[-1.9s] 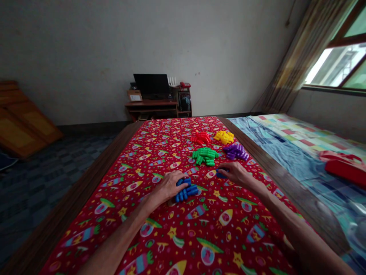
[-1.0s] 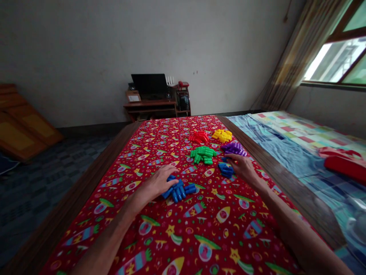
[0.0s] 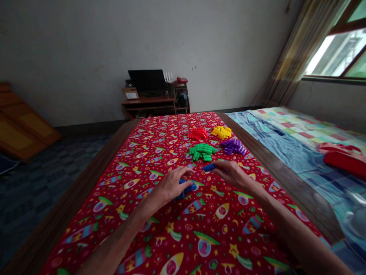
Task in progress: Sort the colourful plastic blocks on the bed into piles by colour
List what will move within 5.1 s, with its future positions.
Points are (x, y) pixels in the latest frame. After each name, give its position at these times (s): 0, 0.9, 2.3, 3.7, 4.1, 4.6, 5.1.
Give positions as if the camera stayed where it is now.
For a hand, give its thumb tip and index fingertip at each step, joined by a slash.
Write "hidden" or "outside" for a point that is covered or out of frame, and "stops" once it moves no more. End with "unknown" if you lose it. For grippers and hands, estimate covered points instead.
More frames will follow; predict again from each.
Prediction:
blue plastic blocks: (186, 189) (187, 188) (185, 193) (199, 185) (228, 172) stops
left hand: (190, 182)/(192, 174) (183, 183)/(182, 181) (181, 199)/(187, 186) (202, 191)/(200, 174) (193, 178)/(196, 175) (165, 164)/(168, 162) (110, 170)/(106, 165)
right hand: (214, 170)/(210, 171) (203, 185)/(197, 179) (222, 166)/(217, 165) (204, 191)/(196, 180) (230, 171)/(234, 176) (240, 155)/(242, 161) (263, 146)/(257, 152)

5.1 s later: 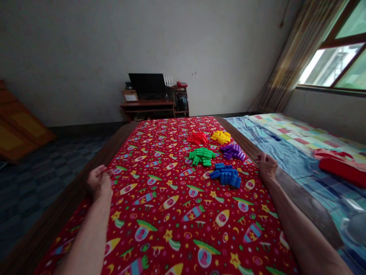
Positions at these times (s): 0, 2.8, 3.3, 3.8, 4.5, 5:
blue plastic blocks: (227, 176) (227, 176) (198, 192) hidden hidden hidden
green plastic blocks: (202, 157) (202, 157) (202, 157) (157, 179) (137, 183) (128, 178)
purple plastic blocks: (233, 152) (178, 167) (179, 167) (174, 159) (169, 163) (170, 164)
red plastic blocks: (198, 138) (198, 138) (198, 138) (185, 147) (171, 148) (159, 150)
yellow plastic blocks: (221, 137) (221, 137) (205, 140) (190, 141) (180, 153) (172, 153)
heap of mixed-colour blocks: hidden hidden hidden (173, 165) (158, 168) (154, 165)
right hand: (263, 151)/(256, 157) (187, 141)/(179, 145) unknown

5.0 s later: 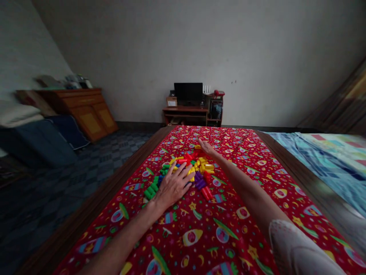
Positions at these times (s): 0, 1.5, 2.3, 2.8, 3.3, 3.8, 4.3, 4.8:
heap of mixed-colour blocks: (182, 176) (179, 179) (184, 179) (187, 178) (196, 181) (194, 186) (207, 189) (210, 194)
left hand: (191, 183)/(196, 175) (179, 154)/(178, 151) (171, 163)/(173, 154) (197, 146)/(199, 147) unknown

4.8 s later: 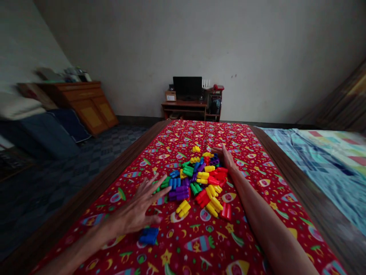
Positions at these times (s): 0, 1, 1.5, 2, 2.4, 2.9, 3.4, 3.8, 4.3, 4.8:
heap of mixed-colour blocks: (197, 182) (195, 174) (201, 171) (203, 177) (206, 178) (206, 176) (201, 180) stops
left hand: (162, 217)/(170, 187) (194, 189)/(193, 165) (196, 158)/(199, 153) (203, 141)/(207, 143) (205, 177)/(214, 167) (205, 170)/(210, 157) (189, 151)/(194, 148) (177, 155)/(181, 154) (180, 159)/(183, 158) (180, 159)/(183, 158)
right hand: (223, 144)/(211, 149) (198, 187)/(195, 167) (210, 196)/(210, 172) (226, 152)/(220, 150) (233, 142)/(228, 146) (224, 155)/(216, 155) (221, 162)/(213, 159) (207, 159)/(208, 158) (225, 154)/(226, 157) (219, 156)/(218, 160)

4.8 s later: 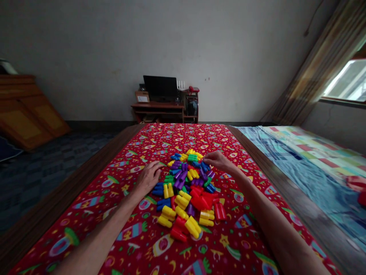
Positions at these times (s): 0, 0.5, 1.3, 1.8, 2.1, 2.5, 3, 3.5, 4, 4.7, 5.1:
yellow plastic block: hidden (199, 154) (220, 152) (233, 151) stops
yellow plastic block: hidden (191, 152) (191, 152) (193, 156) (199, 154) (214, 152) (234, 149) stops
yellow plastic block: (184, 157) (184, 157) (184, 157) (184, 157) (184, 157) (184, 157) (183, 157) (199, 148) (228, 158) stops
yellow plastic block: (193, 174) (193, 174) (193, 174) (193, 174) (193, 174) (193, 174) (193, 174) (193, 174) (193, 174) (198, 171) (193, 167)
left hand: (159, 170)/(164, 167) (159, 170)/(164, 167) (159, 170)/(164, 168) (166, 173)/(172, 166) (166, 173)/(172, 167) (166, 173)/(172, 167) (164, 177)/(176, 169) (165, 177)/(176, 170) (167, 175)/(175, 171) (166, 174)/(175, 171) (164, 167)/(171, 163)
right hand: (203, 160)/(203, 164) (199, 158)/(193, 153) (217, 147)/(218, 141) (190, 160)/(187, 157) (197, 156)/(195, 151) (229, 148)/(226, 146) (189, 158)/(182, 154) (201, 150)/(197, 146) (229, 155)/(225, 152) (200, 173)/(193, 170) (194, 162)/(193, 166)

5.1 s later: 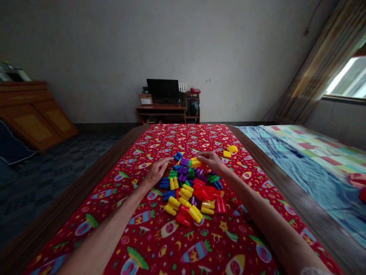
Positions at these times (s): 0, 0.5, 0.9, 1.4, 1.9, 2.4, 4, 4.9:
yellow plastic block: (195, 162) (184, 165) (189, 163) (226, 141) (240, 153) (243, 154) hidden hidden
yellow plastic block: (174, 183) (179, 175) (183, 168) (225, 143) (232, 149) (232, 149) hidden hidden
yellow plastic block: hidden hidden hidden hidden (182, 161) (196, 160) hidden hidden
yellow plastic block: (186, 192) (186, 192) (186, 192) (186, 192) (186, 192) (186, 192) (190, 189) (236, 159)
left hand: (168, 163)/(175, 160) (192, 171)/(186, 176) (195, 173)/(189, 178) (182, 162)/(182, 163) (183, 164)/(180, 162) (195, 164)/(192, 161) (189, 190)/(192, 184) (175, 199)/(177, 200)
right hand: (195, 158)/(194, 162) (187, 162)/(184, 166) (190, 161)/(185, 165) (230, 140)/(226, 145) (244, 149)/(243, 147) (198, 158)/(194, 156) (227, 146)/(223, 147) (237, 150)/(239, 146)

